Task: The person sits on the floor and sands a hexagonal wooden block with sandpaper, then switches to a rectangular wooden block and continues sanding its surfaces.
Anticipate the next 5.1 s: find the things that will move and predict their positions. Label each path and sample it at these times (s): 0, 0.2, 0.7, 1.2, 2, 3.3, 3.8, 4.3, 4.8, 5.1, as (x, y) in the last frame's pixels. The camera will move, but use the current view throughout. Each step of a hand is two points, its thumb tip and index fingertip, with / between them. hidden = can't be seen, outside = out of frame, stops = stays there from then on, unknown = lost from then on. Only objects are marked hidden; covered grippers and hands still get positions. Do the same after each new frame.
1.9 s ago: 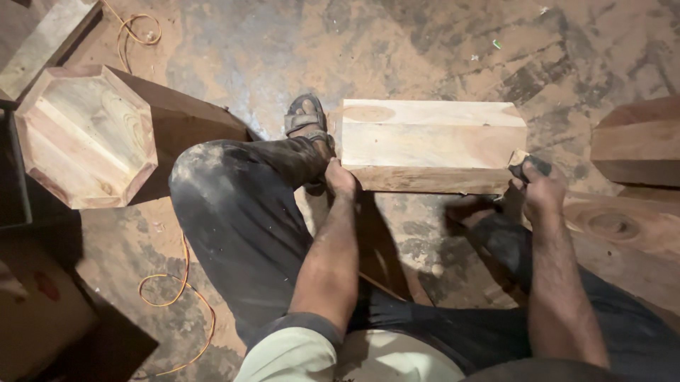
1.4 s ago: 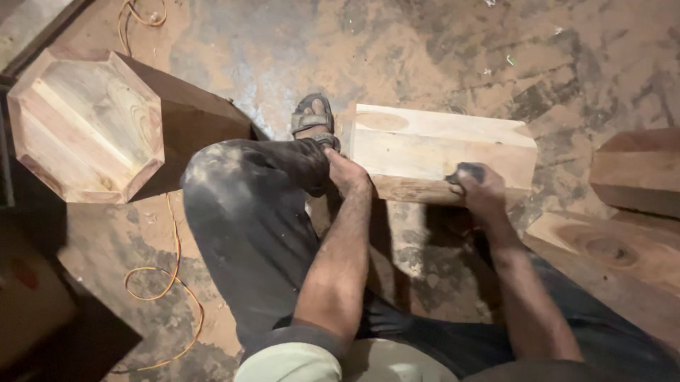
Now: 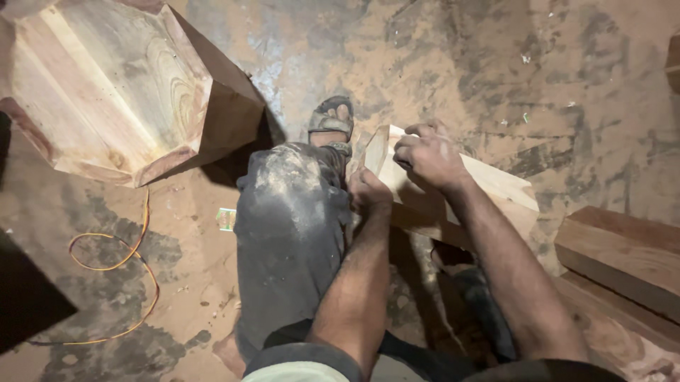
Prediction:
pale faceted wooden block: (446, 191) (447, 192) (441, 195) (425, 189) (429, 180) (454, 165) (455, 177) stops
small dark flat sanding piece: (403, 158) (413, 163) (533, 224) (513, 267) (502, 258) (498, 224) (493, 236) (455, 205) (402, 190) (420, 195)
left hand: (364, 165)/(363, 169) (363, 163)/(360, 167) (357, 168)/(353, 171) (336, 158)/(338, 171) (348, 133)/(346, 138) (369, 129)/(367, 144) (359, 138)/(364, 154) (356, 144)/(364, 152) (361, 145)/(365, 152) (363, 152)/(367, 160)
right hand: (411, 163)/(405, 162) (414, 169)/(411, 167) (527, 223)/(529, 212) (516, 259)/(517, 254) (494, 255)/(494, 250) (499, 219)/(492, 209) (492, 231)/(495, 226) (453, 206)/(457, 202) (402, 198)/(402, 182) (422, 202)/(414, 188)

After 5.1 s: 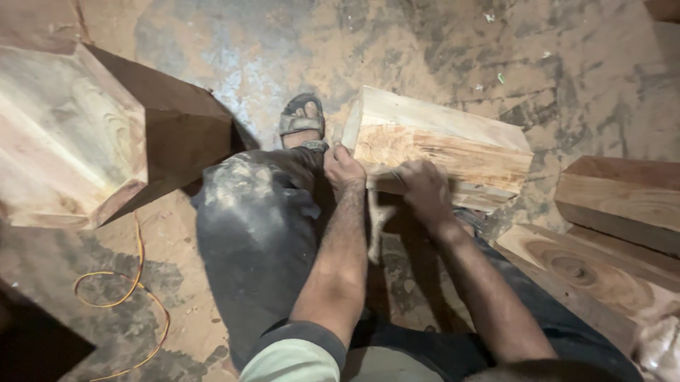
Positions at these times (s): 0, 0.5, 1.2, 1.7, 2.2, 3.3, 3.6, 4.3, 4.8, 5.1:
pale faceted wooden block: (438, 149) (433, 152) (438, 155) (435, 155) (436, 156) (434, 153) (438, 157) (432, 155) (430, 161) (428, 160)
small dark flat sanding piece: (401, 175) (443, 190) (463, 164) (437, 181) (427, 198) (436, 180) (440, 197) (471, 212) (492, 206) (506, 216)
left hand: (339, 143)/(345, 150) (333, 138)/(340, 144) (348, 105)/(338, 110) (350, 104)/(337, 107) (352, 103)/(347, 115) (356, 102)/(351, 115) (357, 99)/(351, 113) (348, 112)/(369, 116) (346, 112)/(364, 119) (329, 106)/(348, 110)
right hand: (403, 182)/(393, 169) (439, 189)/(433, 183) (465, 169)/(470, 153) (425, 192)/(436, 167) (424, 212)/(426, 183) (434, 168)/(436, 162) (430, 186)/(436, 180) (474, 205)/(480, 193) (498, 193)/(491, 187) (514, 205)/(510, 202)

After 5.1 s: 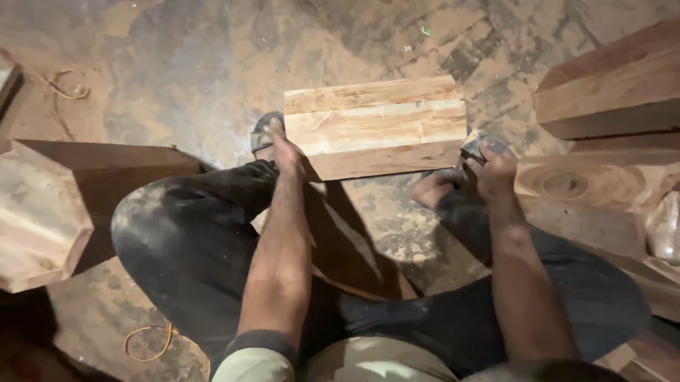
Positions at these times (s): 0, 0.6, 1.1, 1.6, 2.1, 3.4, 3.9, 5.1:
pale faceted wooden block: (375, 128) (374, 129) (379, 127) (374, 111) stops
small dark flat sanding piece: (475, 152) (463, 150) (460, 148) (471, 142) (448, 123) (443, 119) (436, 129) (440, 129)
left hand: (257, 115)/(288, 113) (268, 120)/(283, 136) (281, 120)/(278, 117) (293, 88)/(284, 100) (290, 82)/(281, 93) (292, 76)/(280, 86) (292, 78)/(279, 88) (287, 86)/(283, 94)
right hand: (476, 138)/(474, 137) (462, 145)/(459, 145) (460, 140)/(460, 139) (471, 139)/(469, 141) (448, 125)/(445, 107) (446, 128)/(440, 109) (434, 137)/(425, 114) (431, 128)/(433, 125)

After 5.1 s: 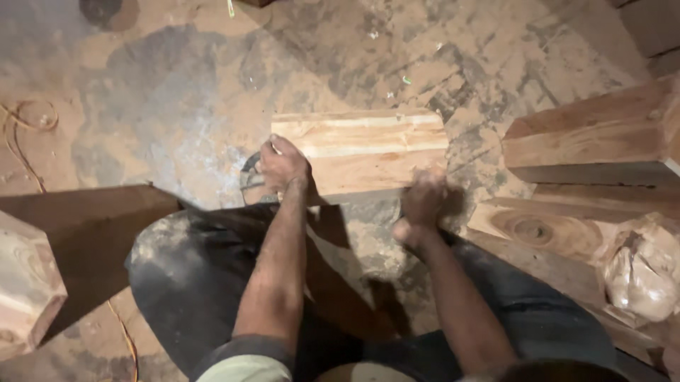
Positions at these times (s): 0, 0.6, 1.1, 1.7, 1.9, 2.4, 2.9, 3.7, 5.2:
small dark flat sanding piece: (421, 177) (447, 190) (431, 171) (295, 173) (297, 183) (303, 169) (302, 171) (367, 177) (422, 193)
left hand: (274, 132)/(270, 138) (246, 149)/(274, 138) (248, 174)/(279, 171) (259, 174)/(280, 178) (255, 171)/(272, 174) (252, 171)/(268, 172) (251, 170)/(265, 172) (270, 172)/(274, 174) (268, 167)/(288, 168)
right hand: (412, 177)/(414, 173) (441, 185)/(431, 183) (431, 170)/(430, 165) (296, 172)/(287, 167) (301, 188)/(289, 177) (312, 166)/(294, 166) (306, 168)/(288, 167) (369, 173)/(366, 166) (417, 185)/(420, 179)

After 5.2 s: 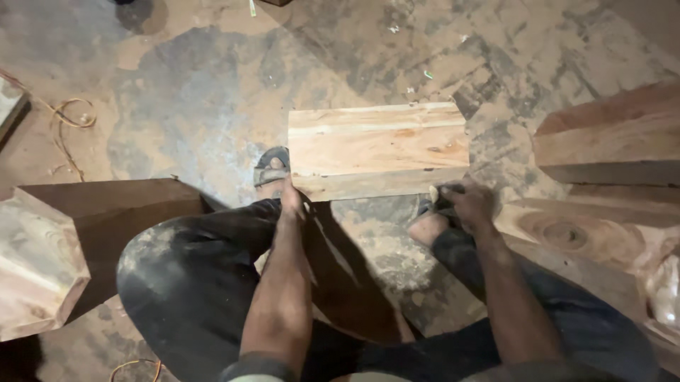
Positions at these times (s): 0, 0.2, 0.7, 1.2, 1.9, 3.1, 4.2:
small dark flat sanding piece: (443, 193) (451, 186) (434, 155) (422, 148) (419, 192) (386, 187) (364, 176)
left hand: (284, 165)/(305, 166) (279, 168)/(286, 184) (288, 167)/(280, 197) (292, 164)/(288, 189) (283, 160)/(280, 190) outside (401, 331)/(399, 304)
right hand: (437, 185)/(441, 179) (450, 183)/(450, 178) (430, 155)/(428, 143) (416, 146)/(416, 141) (411, 188)/(413, 181) (391, 196)/(386, 181) (364, 187)/(357, 167)

